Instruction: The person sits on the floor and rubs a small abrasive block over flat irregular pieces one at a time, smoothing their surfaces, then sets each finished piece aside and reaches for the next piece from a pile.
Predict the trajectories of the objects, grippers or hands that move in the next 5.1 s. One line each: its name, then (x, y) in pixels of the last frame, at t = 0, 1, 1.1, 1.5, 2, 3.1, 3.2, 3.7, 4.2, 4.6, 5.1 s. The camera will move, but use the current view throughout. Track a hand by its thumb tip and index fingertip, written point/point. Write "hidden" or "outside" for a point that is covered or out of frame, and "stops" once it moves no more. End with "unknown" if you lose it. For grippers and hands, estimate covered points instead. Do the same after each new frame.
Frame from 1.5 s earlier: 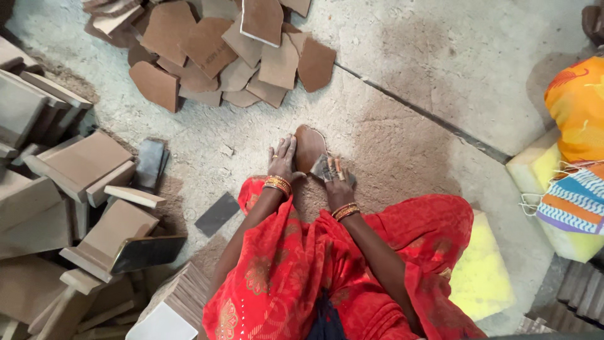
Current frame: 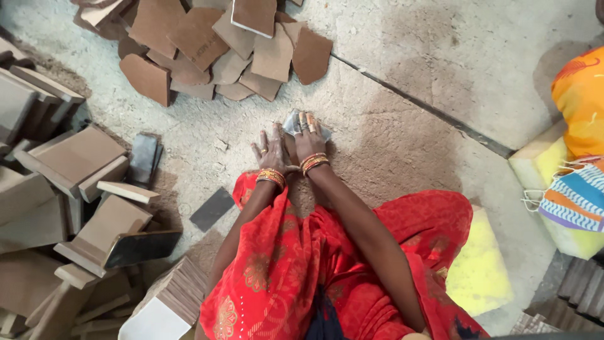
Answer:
grey abrasive block: (306, 127) (309, 124) (302, 144) (301, 142) (301, 145) (303, 144) (302, 135) (308, 147) (315, 154) (309, 124) (313, 140)
brown arch-shaped tile piece: (302, 148) (301, 147) (306, 139) stops
left hand: (304, 172)/(277, 124) (309, 169)/(269, 124) (308, 168)/(272, 122) (307, 161)/(272, 117) (303, 161)/(274, 121) (301, 160)/(273, 122) (305, 159)/(272, 122) (307, 163)/(267, 118) stops
right hand: (296, 133)/(296, 124) (297, 138)/(289, 129) (294, 148)/(283, 139) (290, 149)/(286, 136) (289, 149)/(283, 134) (292, 150)/(285, 136) (291, 142)/(286, 132) (297, 151)/(296, 147) (305, 159)/(299, 143) (295, 131)/(296, 126) (303, 144)/(297, 127)

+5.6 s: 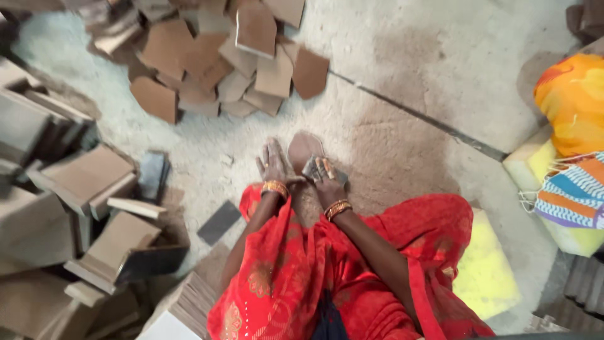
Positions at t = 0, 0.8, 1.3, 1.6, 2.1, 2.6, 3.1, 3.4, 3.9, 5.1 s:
grey abrasive block: (324, 172) (328, 171) (322, 149) (330, 181) (345, 190) (332, 169) (316, 153) (323, 177) (319, 145) (323, 178)
left hand: (311, 179)/(271, 135) (309, 182)/(270, 138) (310, 181)/(272, 136) (310, 181)/(278, 134) (316, 159)/(334, 144) (300, 163)/(277, 149) (299, 178)/(282, 142) (303, 184)/(281, 141) (300, 170)/(271, 129) (294, 177)/(274, 134)
right hand: (309, 178)/(308, 162) (320, 177)/(315, 165) (318, 155)/(311, 143) (325, 190)/(320, 182) (343, 199)/(342, 179) (334, 182)/(333, 165) (310, 159)/(304, 143) (320, 178)/(309, 161) (313, 154)/(311, 153) (318, 185)/(314, 176)

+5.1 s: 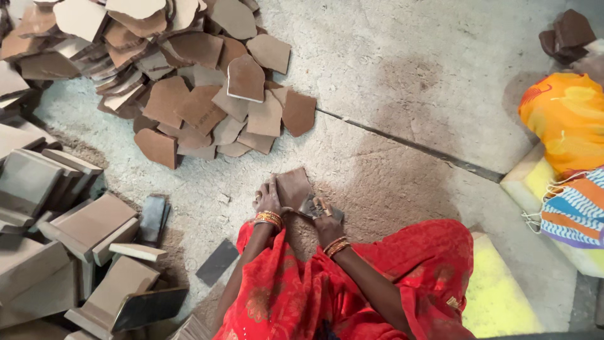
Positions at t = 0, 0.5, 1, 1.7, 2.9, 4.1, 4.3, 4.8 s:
grey abrasive block: (322, 210) (318, 199) (314, 182) (307, 184) (298, 181) (294, 175) (298, 184) (298, 182)
right hand: (318, 217)/(314, 208) (316, 205)/(306, 191) (313, 186)/(303, 173) (294, 191)/(294, 174) (286, 187)/(286, 177) (278, 183)/(284, 181) (281, 188)/(284, 180) (283, 188)/(285, 179)

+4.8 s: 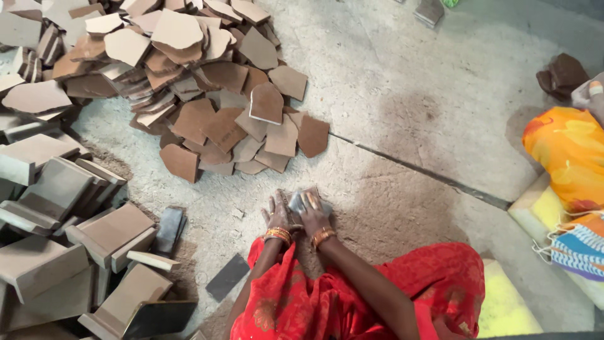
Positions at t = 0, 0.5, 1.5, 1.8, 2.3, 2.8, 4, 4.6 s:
grey abrasive block: (309, 203) (311, 193) (320, 215) (314, 191) (326, 228) (319, 190) (330, 228) (329, 212)
left hand: (309, 227)/(279, 186) (308, 226)/(283, 185) (311, 227)/(287, 184) (309, 228)/(286, 185) (308, 232)/(286, 188) (311, 233)/(286, 189) (308, 244)/(288, 197) (309, 240)/(288, 195)
right hand: (294, 208)/(296, 199) (298, 201)/(300, 187) (310, 222)/(307, 205) (303, 199)/(302, 186) (323, 232)/(315, 220) (308, 200)/(312, 193) (333, 235)/(317, 216) (330, 217)/(323, 209)

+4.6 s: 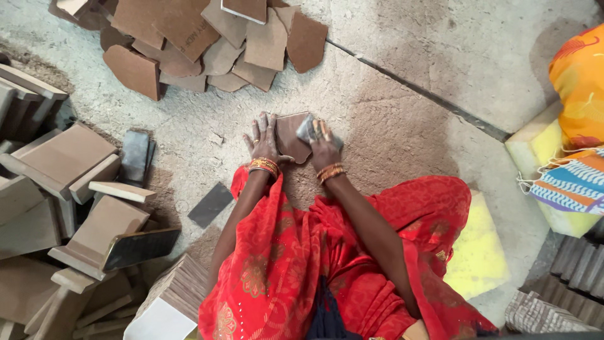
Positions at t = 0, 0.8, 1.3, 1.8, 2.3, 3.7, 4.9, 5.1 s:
grey abrasive block: (318, 133) (311, 138) (302, 139) (303, 141) (292, 124) (313, 158) (322, 175) (332, 171)
left hand: (295, 162)/(273, 112) (296, 162)/(272, 113) (299, 159)/(264, 112) (300, 158)/(265, 111) (297, 146)/(262, 105) (298, 162)/(271, 113) (298, 143)/(306, 105) (299, 145)/(311, 115)
right hand: (319, 139)/(311, 130) (308, 142)/(302, 134) (293, 144)/(293, 141) (299, 144)/(288, 126) (278, 128)/(275, 115) (305, 162)/(295, 146) (319, 182)/(309, 167) (331, 186)/(322, 168)

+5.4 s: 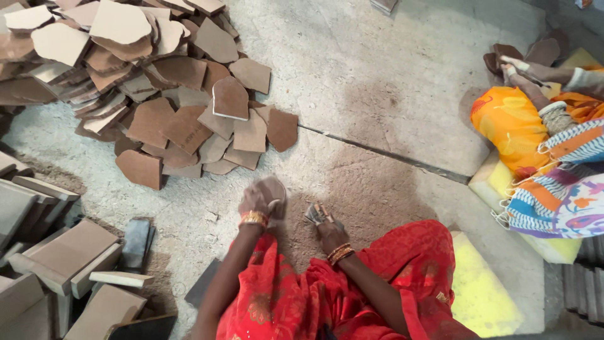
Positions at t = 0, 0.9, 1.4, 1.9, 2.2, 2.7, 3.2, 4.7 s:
grey abrasive block: (319, 215) (292, 196) (301, 227) (292, 206) (303, 229) (301, 227) (293, 212) (301, 227)
brown arch-shaped tile piece: (271, 195) (279, 212) (281, 221) (280, 223) (281, 219) stops
left hand: (280, 202)/(258, 182) (250, 220)/(242, 208) (274, 238)/(263, 206) (276, 245)/(262, 204) (278, 244)/(264, 204) (267, 248)/(256, 236) (262, 268)/(251, 260) (284, 241)/(263, 208)
right hand: (321, 230)/(314, 222) (285, 199)/(281, 188) (296, 230)/(285, 219) (285, 213)/(274, 198) (298, 234)/(283, 221) (299, 227)/(284, 215) (285, 221)/(281, 213) (293, 233)/(284, 221)

